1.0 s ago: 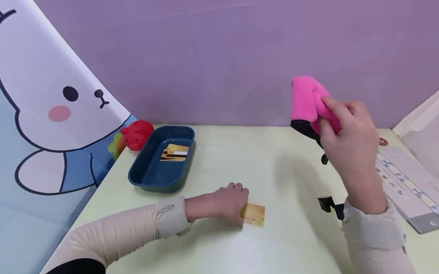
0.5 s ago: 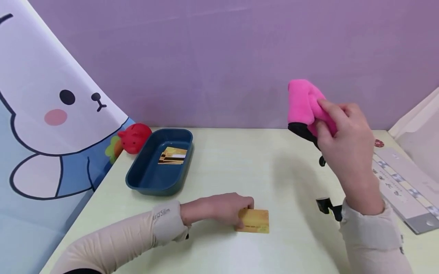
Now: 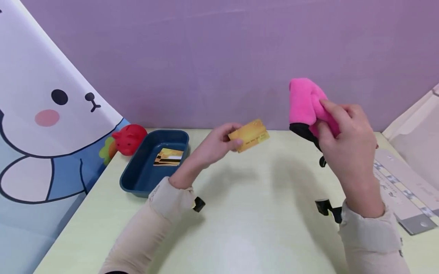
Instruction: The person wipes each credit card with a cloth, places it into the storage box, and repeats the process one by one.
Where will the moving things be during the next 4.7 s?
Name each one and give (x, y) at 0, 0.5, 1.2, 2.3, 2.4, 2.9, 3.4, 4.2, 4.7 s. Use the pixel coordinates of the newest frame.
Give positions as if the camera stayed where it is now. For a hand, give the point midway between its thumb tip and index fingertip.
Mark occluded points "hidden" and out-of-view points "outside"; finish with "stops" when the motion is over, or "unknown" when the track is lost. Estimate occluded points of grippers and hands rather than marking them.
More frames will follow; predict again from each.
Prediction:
gold credit card: (249, 135) (250, 121) (259, 127) (257, 124) (254, 118) (255, 117) (256, 119) (258, 123) (257, 114)
pink cloth with black edge: (309, 109) (316, 105) (282, 112) (281, 114) (290, 111) (286, 105) (261, 126) (294, 114) (313, 107)
left hand: (245, 138) (240, 116) (249, 121) (246, 117) (240, 114) (242, 114) (249, 123) (244, 116) (245, 115)
right hand: (322, 109) (328, 107) (293, 118) (289, 122) (299, 118) (297, 115) (265, 135) (304, 117) (326, 110)

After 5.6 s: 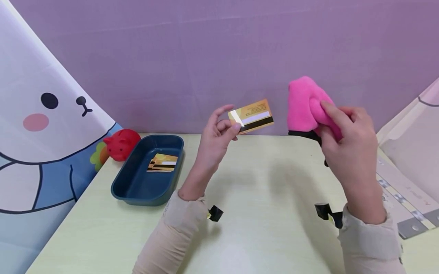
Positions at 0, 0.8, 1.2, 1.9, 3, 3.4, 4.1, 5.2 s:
gold credit card: (251, 117) (252, 127) (253, 132) (253, 129) hidden hidden (246, 131) (251, 126)
pink cloth with black edge: (309, 108) (258, 129) (274, 123) (282, 116) (255, 131) (263, 126) (269, 125) (290, 116)
left hand: (236, 116) (247, 129) (247, 128) (239, 125) (244, 130) (243, 130) (243, 127) (230, 120)
right hand: (322, 113) (260, 139) (279, 130) (292, 122) (261, 138) (269, 134) (276, 131) (301, 119)

